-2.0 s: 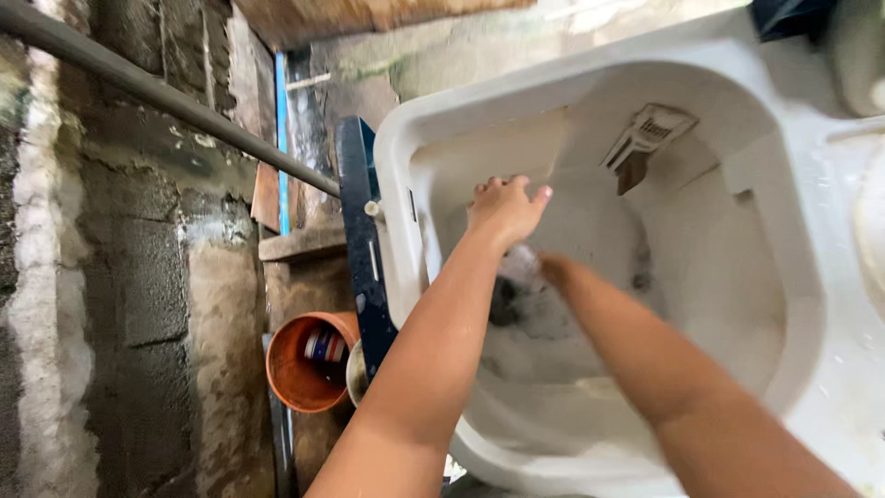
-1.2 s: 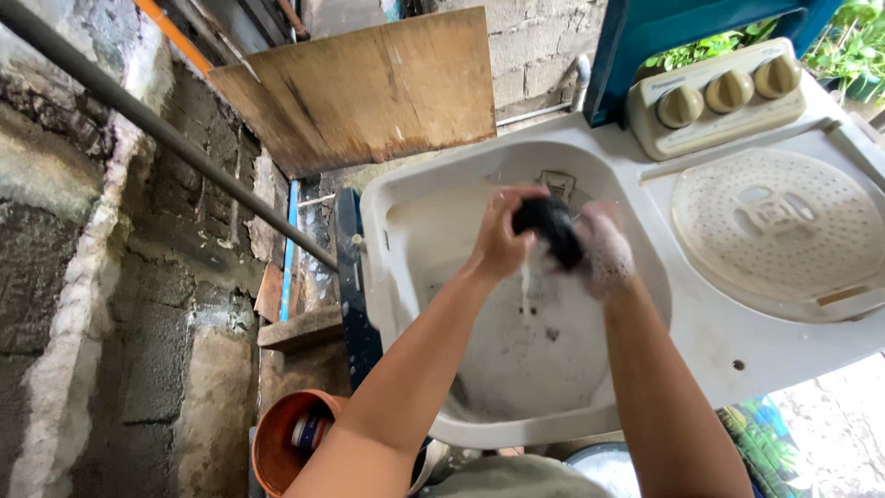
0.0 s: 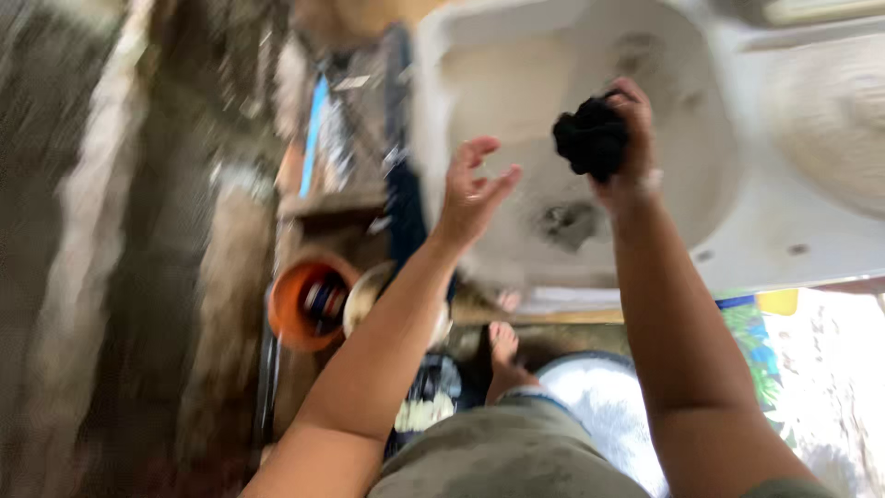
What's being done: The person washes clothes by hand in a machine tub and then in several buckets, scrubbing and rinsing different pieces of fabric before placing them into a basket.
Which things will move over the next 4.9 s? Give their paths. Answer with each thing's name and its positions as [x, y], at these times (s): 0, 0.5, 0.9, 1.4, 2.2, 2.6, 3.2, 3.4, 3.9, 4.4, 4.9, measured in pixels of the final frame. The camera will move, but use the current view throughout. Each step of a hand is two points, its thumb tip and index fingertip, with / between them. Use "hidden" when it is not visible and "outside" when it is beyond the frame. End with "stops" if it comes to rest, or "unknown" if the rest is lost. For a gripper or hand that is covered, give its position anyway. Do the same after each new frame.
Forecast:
small black garment: [592, 136] [379, 431] [434, 404] [434, 404] [434, 404] [434, 404] [434, 404] [434, 404] [434, 404] [434, 404] hidden
left hand: [516, 173]/[493, 144] [301, 386]/[277, 377] [369, 290]/[342, 270] [522, 145]/[529, 134] [526, 150]/[518, 140] [526, 152]/[518, 142] [525, 139]/[518, 126] [514, 133]/[513, 115] [441, 317]/[438, 299] outside outside
right hand: [622, 105]/[612, 101] [361, 411]/[341, 365] [402, 217]/[399, 199] [582, 198]/[587, 202] [549, 219]/[553, 225] [563, 220]/[564, 230] [532, 217]/[532, 232] [524, 201]/[524, 219] [504, 276]/[528, 293] [540, 433]/[554, 384] outside

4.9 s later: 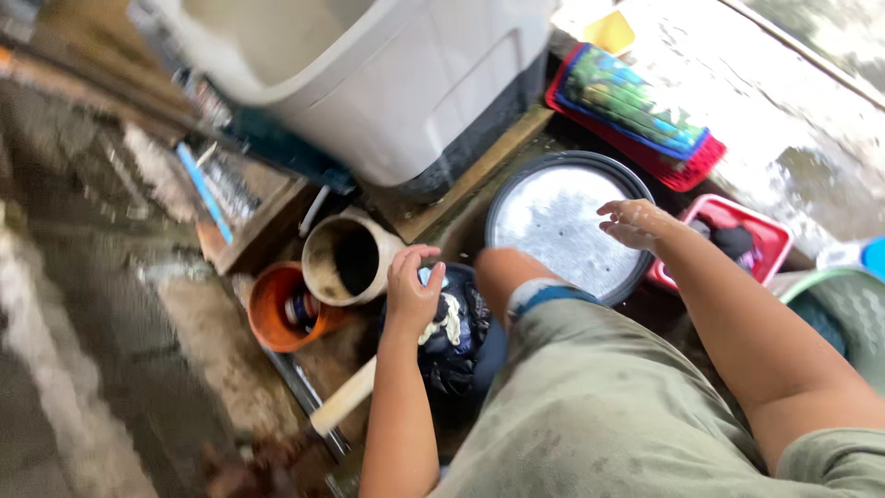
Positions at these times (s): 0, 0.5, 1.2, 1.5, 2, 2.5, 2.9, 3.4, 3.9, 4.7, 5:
dark teal towel: [821, 324] [821, 324] [821, 324] [821, 324] [821, 324] [817, 346] [827, 346] outside outside [605, 48] outside
green-rimmed laundry basket: [837, 325] [837, 325] [837, 325] [837, 325] [842, 353] [779, 357] [786, 357] [867, 350] stops
left hand: [440, 266]/[435, 254] [584, 224]/[583, 210] [793, 304]/[796, 295] [826, 336]/[829, 327] [824, 348]/[813, 339] [780, 338]/[785, 300] [794, 343]/[798, 333] outside outside [515, 113]/[522, 37] outside
right hand: [603, 228]/[602, 212] [671, 279]/[668, 265] [844, 391]/[848, 379] [880, 429]/[881, 417] [858, 406]/[854, 402] [811, 377]/[804, 373] [802, 398]/[796, 394] outside outside outside outside

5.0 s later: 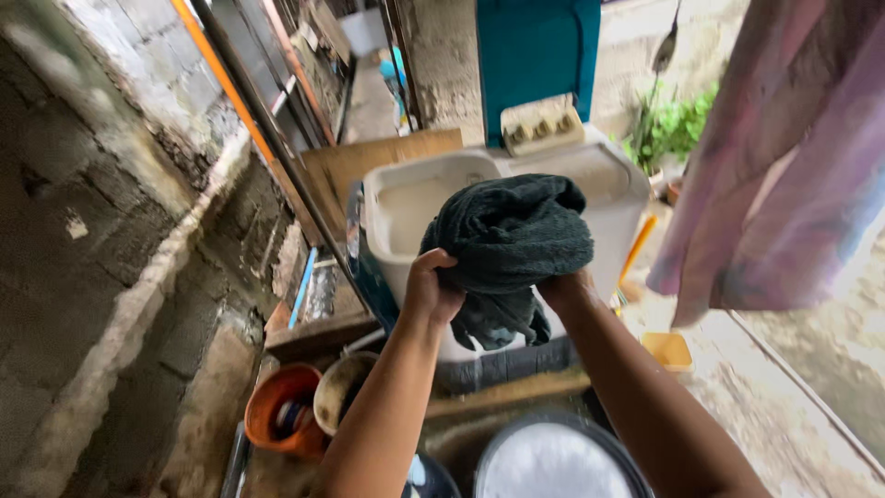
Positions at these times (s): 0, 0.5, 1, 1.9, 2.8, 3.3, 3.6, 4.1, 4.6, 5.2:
dark teal towel: [507, 249] [449, 204] [455, 232] [455, 232] [455, 232] [455, 232] hidden hidden hidden hidden
left hand: [450, 257]/[469, 235] [419, 195]/[402, 190] [489, 201]/[479, 192] [528, 135]/[522, 135] [521, 202]/[520, 169] [586, 303]/[593, 260] [715, 470]/[758, 426] outside outside outside
right hand: [543, 221]/[531, 212] [486, 170]/[494, 165] [540, 189]/[558, 170] [545, 164]/[557, 147] [532, 170]/[530, 164] [639, 364]/[639, 355] outside outside outside outside

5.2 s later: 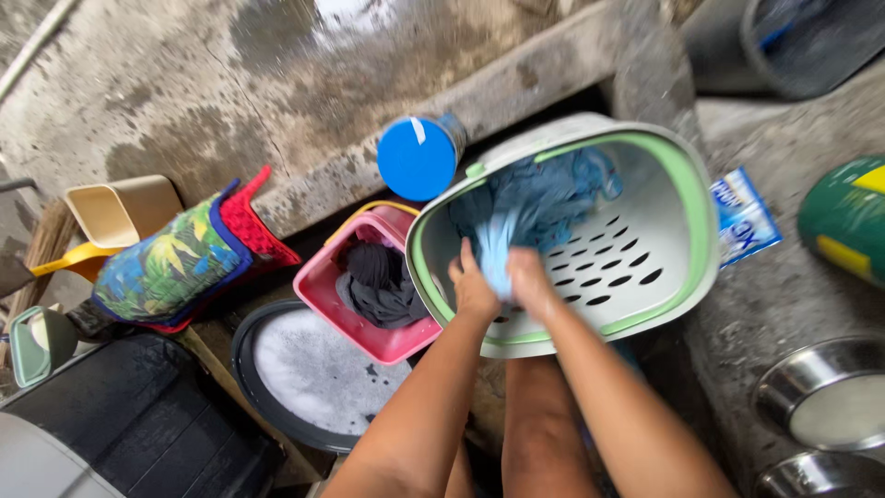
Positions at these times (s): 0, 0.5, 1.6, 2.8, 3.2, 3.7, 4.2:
blue patterned garment: [509, 221] [486, 358] hidden outside outside hidden hidden
green-rimmed laundry basket: [564, 235] [564, 235] [564, 235] [564, 235] [564, 235] [564, 235] [535, 256]
left hand: [503, 279]/[465, 239] [486, 446]/[507, 423] unknown
right hand: [508, 265]/[510, 274] [577, 388]/[598, 303] outside outside outside outside [549, 285]/[558, 272]

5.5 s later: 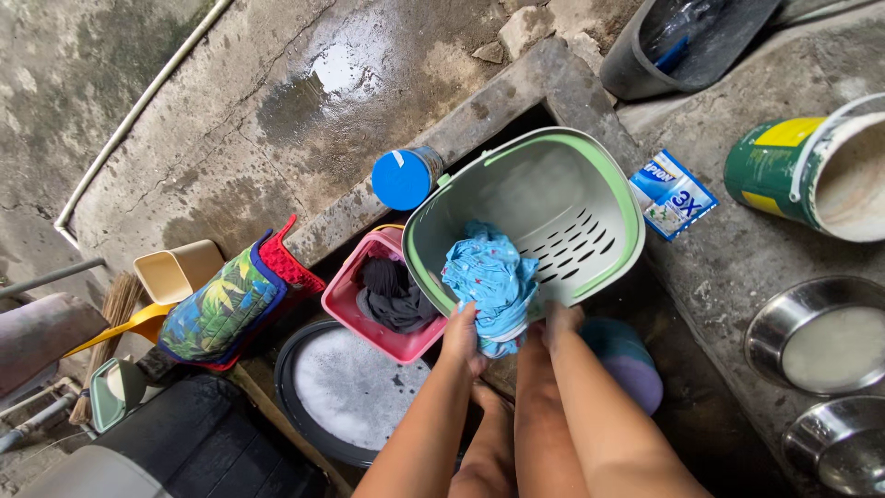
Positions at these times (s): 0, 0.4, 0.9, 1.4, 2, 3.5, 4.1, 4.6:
bright blue printed garment: [489, 284] [479, 314] [541, 321] [512, 273] [414, 358] outside stops
green-rimmed laundry basket: [526, 224] [543, 226] [640, 160] [602, 70] [596, 77] stops
left hand: [478, 300]/[484, 287] [464, 332]/[470, 316] [518, 368]/[535, 338] [471, 332]/[507, 302] outside outside outside [334, 321]/[330, 294]
right hand: [554, 291]/[553, 293] [579, 310]/[587, 299] [673, 313]/[685, 294] [579, 188]/[576, 180] [505, 271]/[443, 275] outside outside/[263, 473] [365, 261]/[383, 204]

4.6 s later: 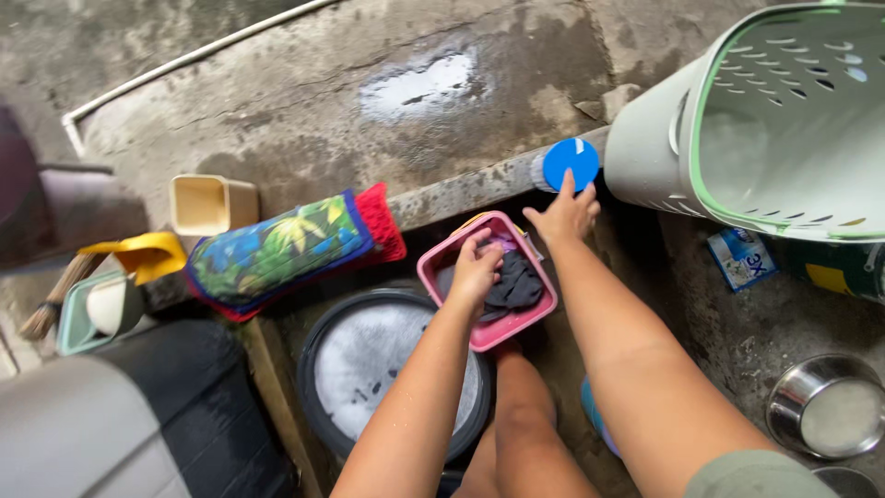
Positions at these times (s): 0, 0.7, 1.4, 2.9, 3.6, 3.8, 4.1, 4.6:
clear plastic jar: [553, 169] [479, 227] outside outside outside outside outside outside
blue jar lid: [570, 165] [516, 222] outside outside outside outside outside outside
left hand: [504, 252]/[492, 233] [416, 282]/[406, 270] outside outside outside outside outside outside
right hand: [526, 215]/[570, 168] [487, 255]/[512, 192] outside outside outside outside outside outside

